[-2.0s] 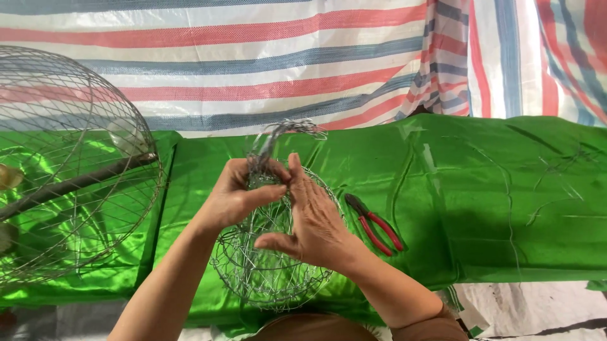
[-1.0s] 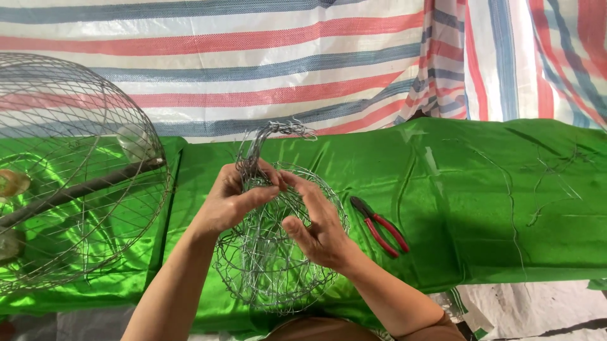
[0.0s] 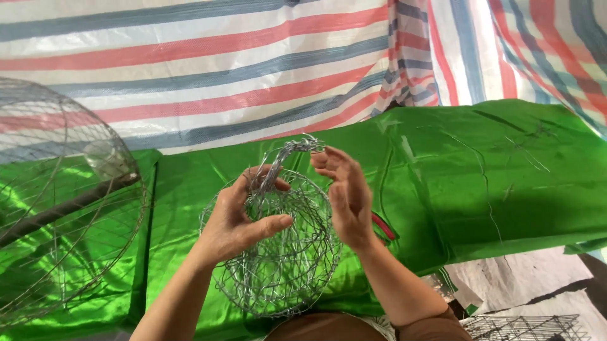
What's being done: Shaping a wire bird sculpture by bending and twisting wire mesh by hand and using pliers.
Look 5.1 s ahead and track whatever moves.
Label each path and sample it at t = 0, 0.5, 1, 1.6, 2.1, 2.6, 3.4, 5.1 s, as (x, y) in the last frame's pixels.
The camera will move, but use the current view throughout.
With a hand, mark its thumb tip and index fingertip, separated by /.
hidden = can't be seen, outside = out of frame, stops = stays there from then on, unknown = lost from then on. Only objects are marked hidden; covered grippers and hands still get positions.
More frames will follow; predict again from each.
silver wire bird sculpture: (275, 237) (282, 236) (280, 246) (276, 243) (275, 238) (283, 238) (293, 228) (277, 231)
left hand: (290, 225)/(277, 171) (309, 237)/(290, 167) (276, 234)/(269, 220) (260, 226)/(257, 213) (256, 214)/(250, 201) (276, 217)/(269, 200) (279, 212)/(279, 200) (333, 220)/(325, 205)
right hand: (334, 184)/(327, 149) (290, 238)/(300, 186) (324, 180)/(317, 165) (319, 157)/(300, 151) (295, 164)/(290, 159) (297, 168)/(306, 135) (279, 241)/(287, 208) unknown

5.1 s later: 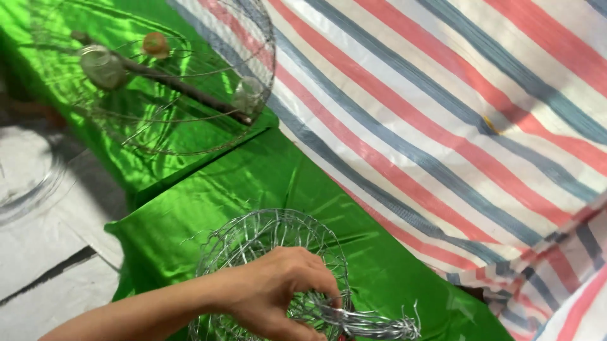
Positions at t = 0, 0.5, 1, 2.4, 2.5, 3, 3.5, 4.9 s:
silver wire bird sculpture: (275, 279) (266, 290) (277, 296) (255, 224) (252, 223) (258, 234) stops
left hand: (326, 340)/(335, 314) outside/(331, 320) (334, 335)/(346, 312) (317, 231)/(314, 176) (307, 250)/(307, 159) (286, 259)/(297, 166) (297, 269)/(304, 179) (308, 251)/(312, 209)

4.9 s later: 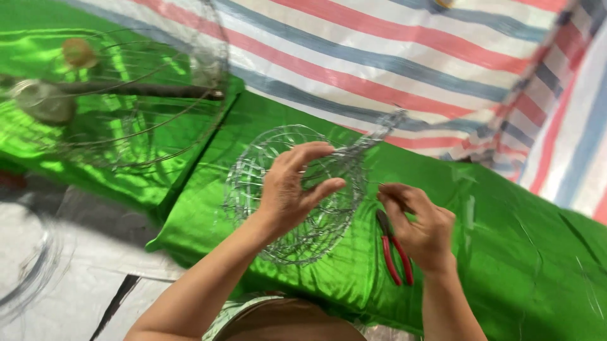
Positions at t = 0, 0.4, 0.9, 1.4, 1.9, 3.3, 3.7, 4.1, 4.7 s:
silver wire bird sculpture: (298, 191) (294, 192) (294, 194) (293, 196) (292, 197) (301, 199) (303, 200) stops
left hand: (343, 184)/(331, 150) (336, 175)/(331, 149) (338, 171)/(331, 143) (342, 174)/(336, 146) (340, 179)/(338, 154) (340, 210)/(333, 152) (342, 209)/(334, 149) (338, 209)/(327, 149) (338, 213)/(329, 152)
right hand: (383, 199)/(383, 190) (405, 191)/(407, 167) (396, 199)/(390, 180) (352, 219)/(351, 214) (333, 182)/(330, 185) (417, 154)/(418, 149) (367, 200)/(388, 156) (364, 193)/(392, 162) (348, 231)/(359, 152)

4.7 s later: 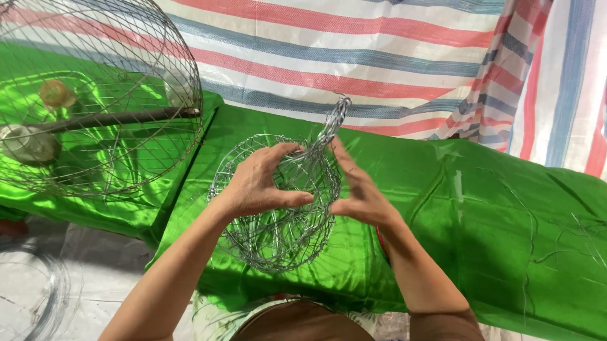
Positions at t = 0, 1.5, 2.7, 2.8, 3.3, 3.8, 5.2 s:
silver wire bird sculpture: (279, 199) (277, 197) (279, 203) (277, 198) (312, 130) (288, 156) (269, 179)
left hand: (313, 201)/(299, 146) (312, 228)/(275, 124) (226, 184)/(208, 128) (223, 187)/(212, 138) (210, 189)/(200, 144) (295, 164)/(259, 104) (302, 150)/(286, 107)
right hand: (325, 217)/(328, 142) (279, 192)/(283, 162) (304, 148)/(305, 158) (301, 145)/(306, 157) (365, 52)/(373, 72) (292, 70)/(302, 95) (302, 142)/(300, 116)

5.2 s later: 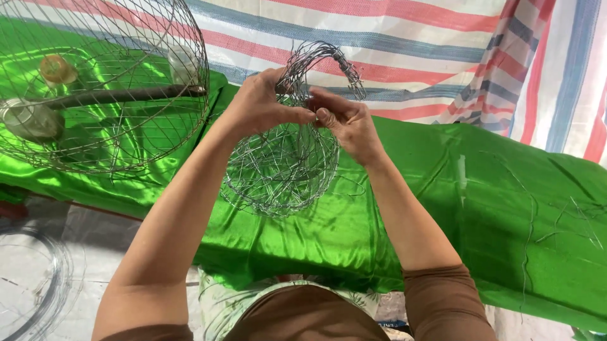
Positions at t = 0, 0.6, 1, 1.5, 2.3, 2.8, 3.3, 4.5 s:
silver wire bird sculpture: (283, 152) (278, 155) (274, 158) (263, 153) (258, 162) (270, 151) (286, 130) (332, 148)
short thin piece of wire: (353, 187) hidden hidden hidden hidden hidden (351, 179) (393, 107)
left hand: (316, 122)/(300, 78) (312, 120)/(299, 113) (300, 118)/(296, 119) (273, 104)/(271, 113) (281, 95)/(278, 110) (301, 105)/(295, 116) (289, 45)/(284, 60) (359, 99)/(348, 116)
right hand: (315, 115)/(313, 88) (309, 113)/(318, 94) (309, 123)/(319, 97) (305, 129)/(309, 110) (277, 145)/(285, 106) (279, 153)/(291, 107) (373, 175)/(374, 181) (392, 97)/(390, 102)

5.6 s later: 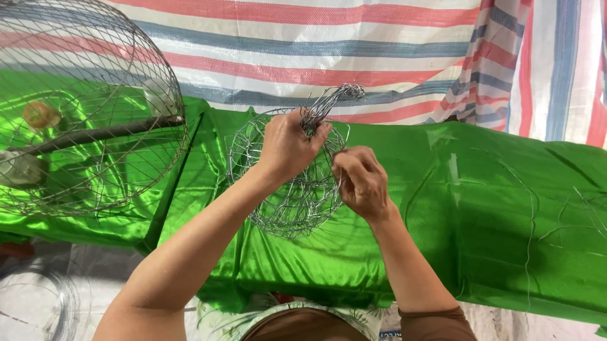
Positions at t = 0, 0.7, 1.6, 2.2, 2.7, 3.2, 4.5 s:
short thin piece of wire: (344, 142) (330, 128) (331, 124) (328, 128) hidden hidden hidden
left hand: (327, 122)/(317, 139) (328, 125)/(318, 142) (326, 128)/(320, 138) (325, 127)/(319, 133) (329, 137)/(322, 139) (325, 135)/(316, 133) (323, 122)/(292, 137)
right hand: (336, 165)/(333, 163) (332, 129)/(324, 128) (335, 121)/(329, 118) (330, 134)/(324, 129) (334, 102)/(322, 104) (328, 136)/(320, 139) (309, 170)/(308, 158)

